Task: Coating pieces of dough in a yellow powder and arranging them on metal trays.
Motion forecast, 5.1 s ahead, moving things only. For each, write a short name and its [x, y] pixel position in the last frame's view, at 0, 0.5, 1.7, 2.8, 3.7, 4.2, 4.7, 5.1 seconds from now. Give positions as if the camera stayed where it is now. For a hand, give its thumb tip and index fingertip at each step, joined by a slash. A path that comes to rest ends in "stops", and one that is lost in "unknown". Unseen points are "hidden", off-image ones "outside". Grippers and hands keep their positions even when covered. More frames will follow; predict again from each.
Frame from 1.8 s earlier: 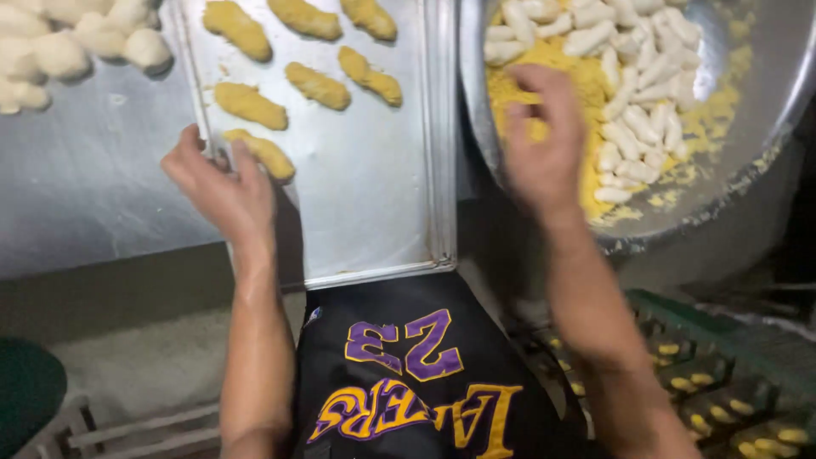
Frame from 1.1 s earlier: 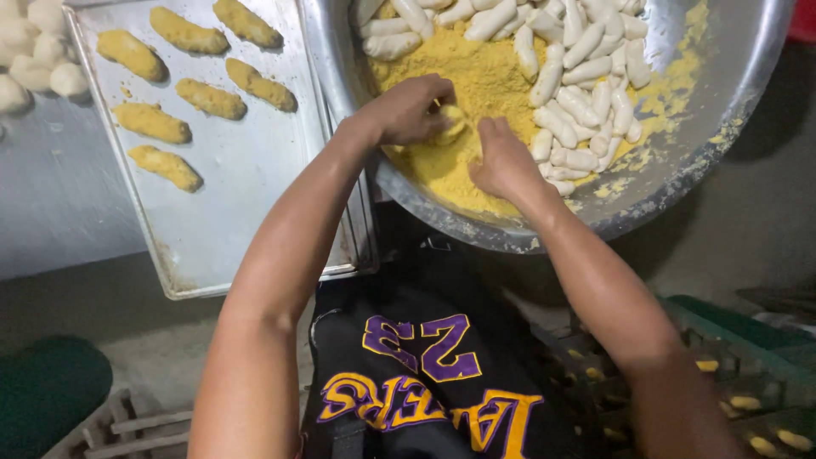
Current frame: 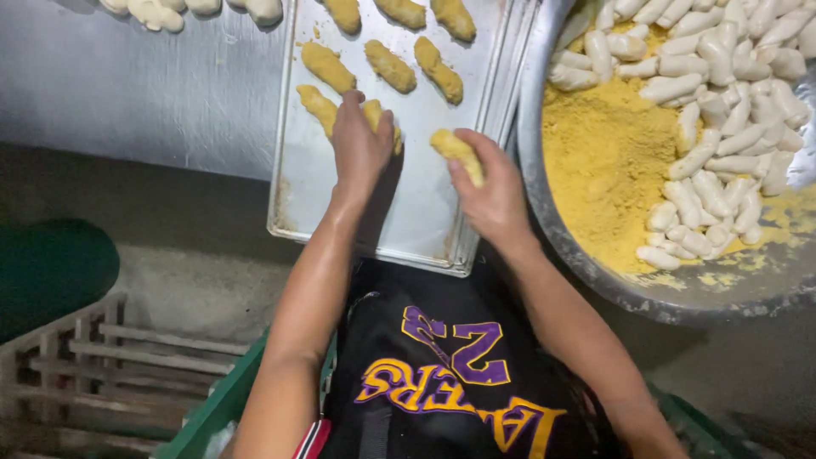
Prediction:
yellow coated dough piece: [318, 107] [346, 122] [349, 123] [329, 107] stops
yellow coated dough piece: [456, 154] [427, 132] [432, 121] [438, 129] stops
left hand: [392, 112]/[368, 96] [306, 117]/[318, 96] [315, 115]/[329, 102] [586, 163]/[579, 144] [622, 147]/[575, 158] [638, 112]/[591, 101] [606, 153]/[567, 131] [626, 161]/[578, 147]
right hand: [463, 157]/[471, 127] [416, 73]/[426, 39] [408, 129]/[414, 98] [650, 181]/[641, 183] [609, 164]/[606, 166] [654, 143]/[666, 142] [641, 166]/[659, 148] [642, 175]/[637, 180]

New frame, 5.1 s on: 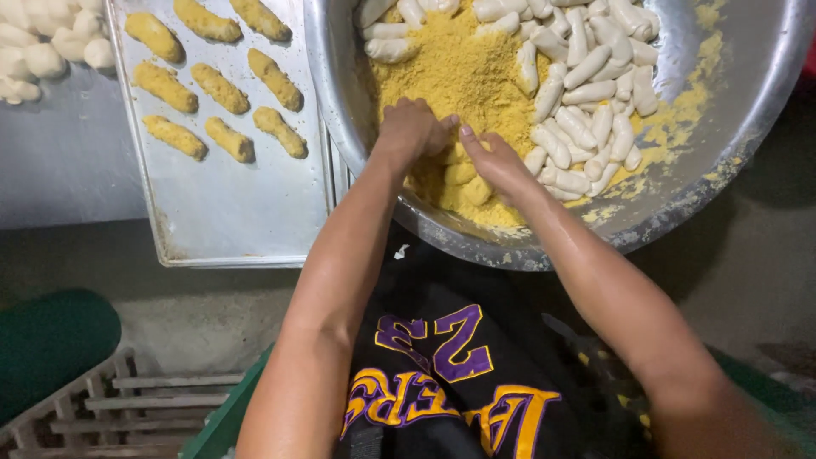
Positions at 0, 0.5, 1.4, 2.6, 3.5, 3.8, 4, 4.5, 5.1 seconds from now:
yellow coated dough piece: hidden hidden [457, 101] [187, 185] [182, 177] [179, 173] [169, 171] [168, 178] [168, 178]
yellow coated dough piece: hidden hidden [517, 116] [237, 183] [228, 184] stops
yellow coated dough piece: hidden hidden hidden hidden hidden [469, 166] [476, 136] [388, 110] [179, 230]
left hand: [457, 120]/[421, 117] [464, 90]/[430, 87] [447, 120]/[434, 93] [146, 181]/[115, 175] [137, 200]/[131, 179] [158, 199]/[133, 166] [161, 203]/[131, 174] [99, 254]/[64, 234] [89, 218]/[75, 194]
right hand: [463, 131]/[483, 135] [464, 112]/[465, 109] [494, 117]/[514, 101] [189, 203]/[186, 175] [249, 192]/[244, 165] [439, 164]/[447, 142] [444, 153]/[462, 136] [315, 142]/[338, 103] [146, 211]/[129, 184]

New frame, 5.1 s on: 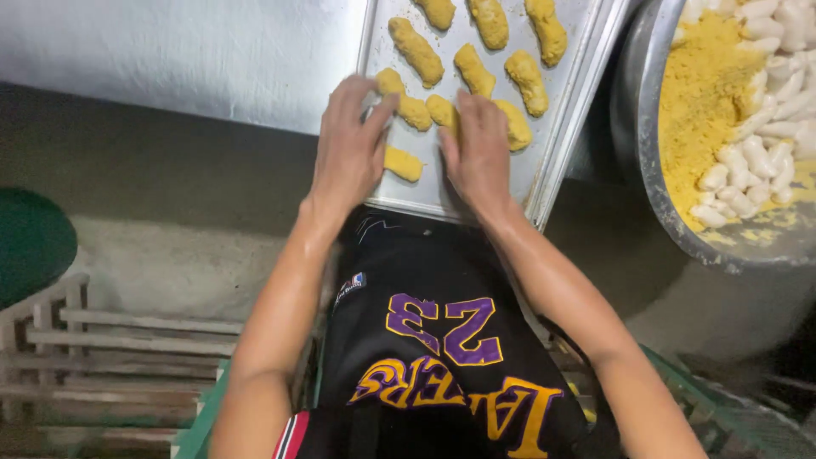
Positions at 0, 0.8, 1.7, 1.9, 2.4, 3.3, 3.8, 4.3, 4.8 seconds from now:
bunch of dough pieces: hidden hidden [783, 141] [769, 162] [749, 146] [730, 161] [693, 169] [656, 145] [699, 135]
left hand: [376, 127]/[385, 95] [572, 146]/[611, 98] [811, 89]/[738, 88] [745, 75]/[674, 70] [781, 77]/[704, 109] [761, 85]/[702, 90] [761, 100]/[687, 95] [699, 42]/[635, 50] outside/[700, 7]
right hand: [437, 135]/[450, 101] [712, 153]/[737, 134] [801, 146]/[785, 134] outside outside/[765, 124] outside/[810, 116] [763, 143]/[726, 161] [726, 135]/[694, 142] outside/[780, 35]

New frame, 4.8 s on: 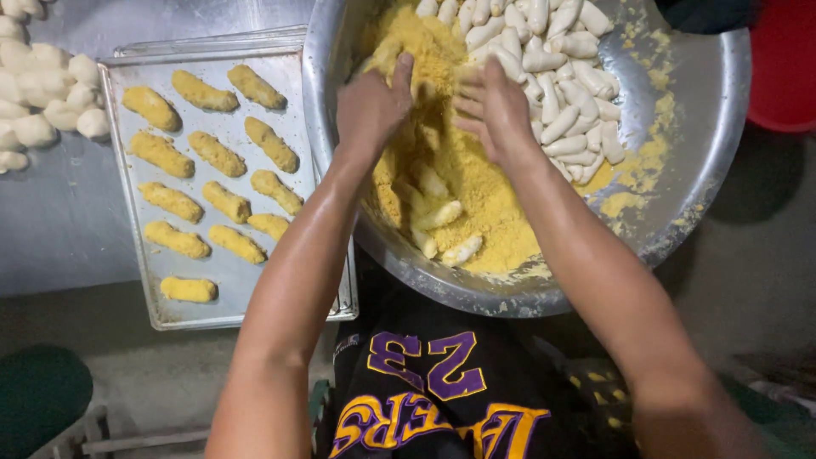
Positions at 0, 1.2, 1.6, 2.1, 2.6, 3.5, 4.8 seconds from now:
bunch of dough pieces: [431, 191] [429, 182] [437, 195] [456, 173] [462, 196] [489, 205] [489, 212]
left hand: [405, 57]/[384, 87] [421, 81]/[399, 101] [420, 100]/[400, 125] [428, 92]/[426, 119] [464, 141]/[445, 162] [454, 165]/[420, 156] [459, 179]/[442, 172]
right hand: [492, 73]/[470, 84] [460, 125]/[458, 124] [491, 166]/[486, 180] [507, 167]/[508, 148] [501, 191]/[511, 198] [559, 208]/[562, 200] [553, 200]/[551, 194]

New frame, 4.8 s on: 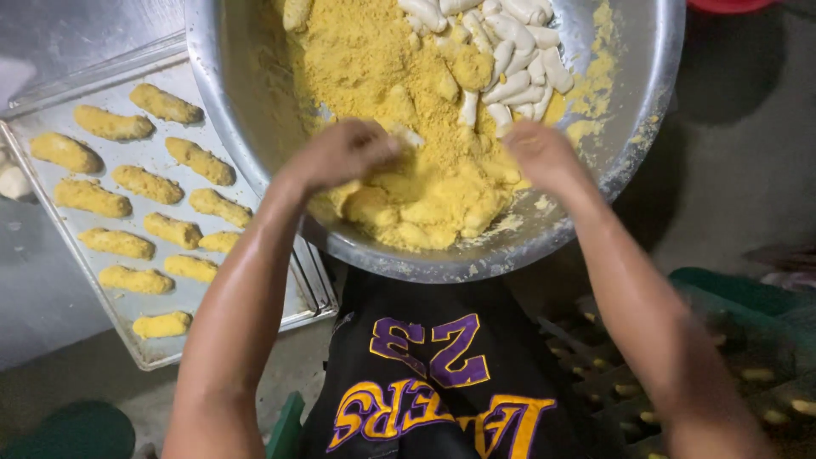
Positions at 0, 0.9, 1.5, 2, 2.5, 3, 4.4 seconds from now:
bunch of dough pieces: [440, 179] [496, 82] [463, 84] [466, 99] [466, 82] [461, 105] [444, 97]
left hand: [394, 154]/[383, 149] [472, 18]/[497, 49] [373, 53]/[380, 88] [414, 62]/[405, 94] [422, 41]/[422, 72] [380, 64]/[374, 95] [343, 61]/[364, 106]
right hand: [501, 151]/[500, 144] [574, 35]/[525, 55] [569, 16]/[558, 45] [528, 73]/[530, 74] [502, 49]/[517, 60] [543, 65]/[539, 90] [539, 52]/[532, 69]

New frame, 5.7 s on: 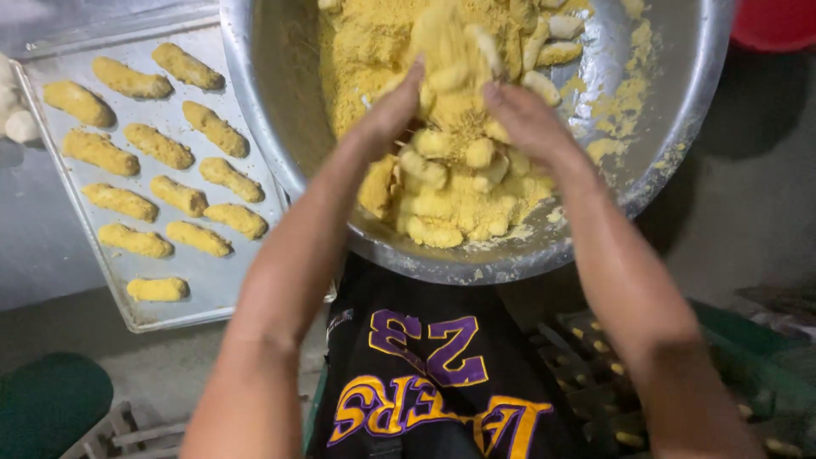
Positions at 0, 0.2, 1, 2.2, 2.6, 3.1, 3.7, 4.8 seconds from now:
bunch of dough pieces: [450, 96] [445, 112] [447, 119] [412, 104] [448, 122] [451, 114] [456, 126] [466, 44]
left hand: [416, 52]/[421, 88] [382, 53]/[366, 85] [376, 57]/[357, 81] [386, 42]/[413, 64] [390, 47]/[400, 65] [417, 84]/[400, 100] [368, 47]/[343, 58] outside
right hand: [498, 80]/[495, 89] [548, 63]/[532, 84] [533, 89]/[529, 113] [473, 40]/[453, 66] [506, 87]/[513, 93] [493, 84]/[492, 92] [541, 74]/[534, 91] outside/[576, 8]

